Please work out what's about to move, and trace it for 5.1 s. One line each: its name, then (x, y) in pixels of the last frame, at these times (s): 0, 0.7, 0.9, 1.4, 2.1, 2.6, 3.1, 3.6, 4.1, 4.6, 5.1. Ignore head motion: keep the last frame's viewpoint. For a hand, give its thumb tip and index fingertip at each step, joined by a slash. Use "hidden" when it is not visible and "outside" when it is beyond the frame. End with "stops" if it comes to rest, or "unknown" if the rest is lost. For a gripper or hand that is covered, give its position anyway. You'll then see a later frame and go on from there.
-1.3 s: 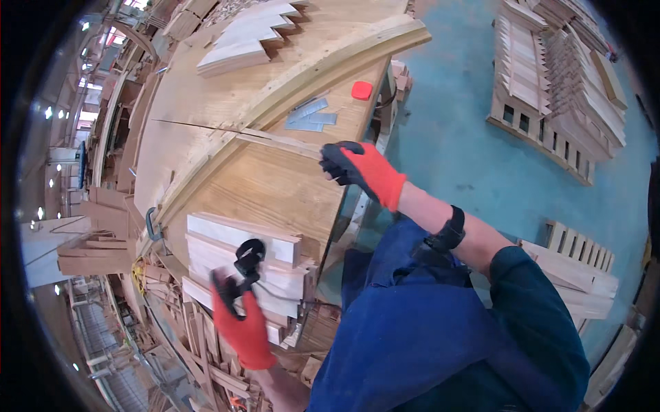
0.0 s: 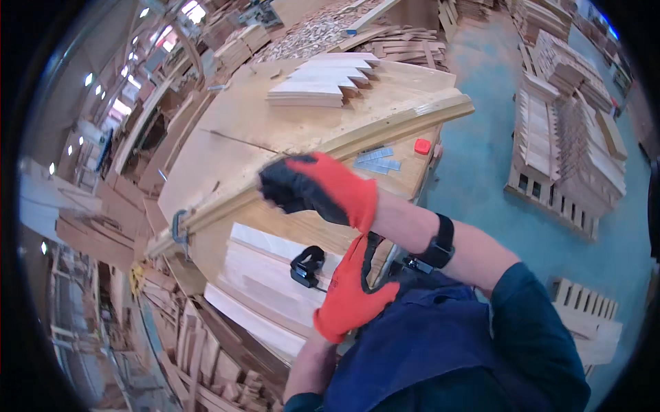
black wrist camera with strap and cable: (433, 250) (516, 295) (518, 302) (509, 294) (483, 265) (464, 253) (453, 247) (439, 252) (440, 250) (435, 252) (442, 261)
left hand: (394, 289)/(379, 236) (455, 321)/(466, 260) (467, 327)/(481, 261) (463, 287)/(476, 252) (458, 279)/(453, 232) (453, 279)/(437, 231) (423, 272)/(431, 246) (409, 270)/(419, 248) (413, 271)/(416, 258) (405, 274)/(406, 256) (408, 277)/(407, 256)

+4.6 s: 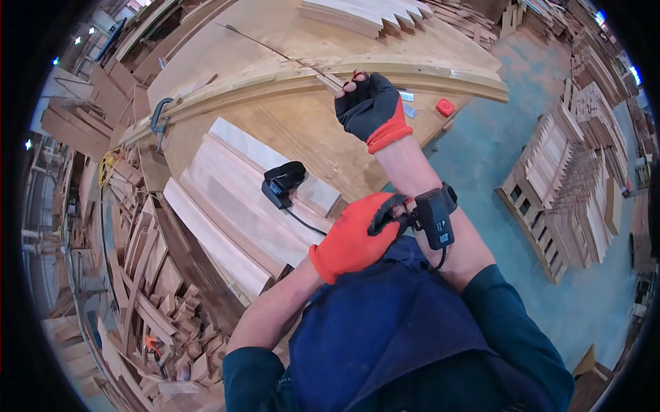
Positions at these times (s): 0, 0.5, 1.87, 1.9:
black wrist camera with strap and cable: (434, 214) (435, 227) (438, 234) (438, 232)
left hand: (393, 225)/(401, 206) (391, 230)/(399, 207) (405, 200)/(427, 165) (397, 199)/(415, 156)
right hand: (370, 75)/(363, 74) (348, 67)/(330, 69) (433, 261)/(420, 251) (435, 257)/(422, 249)

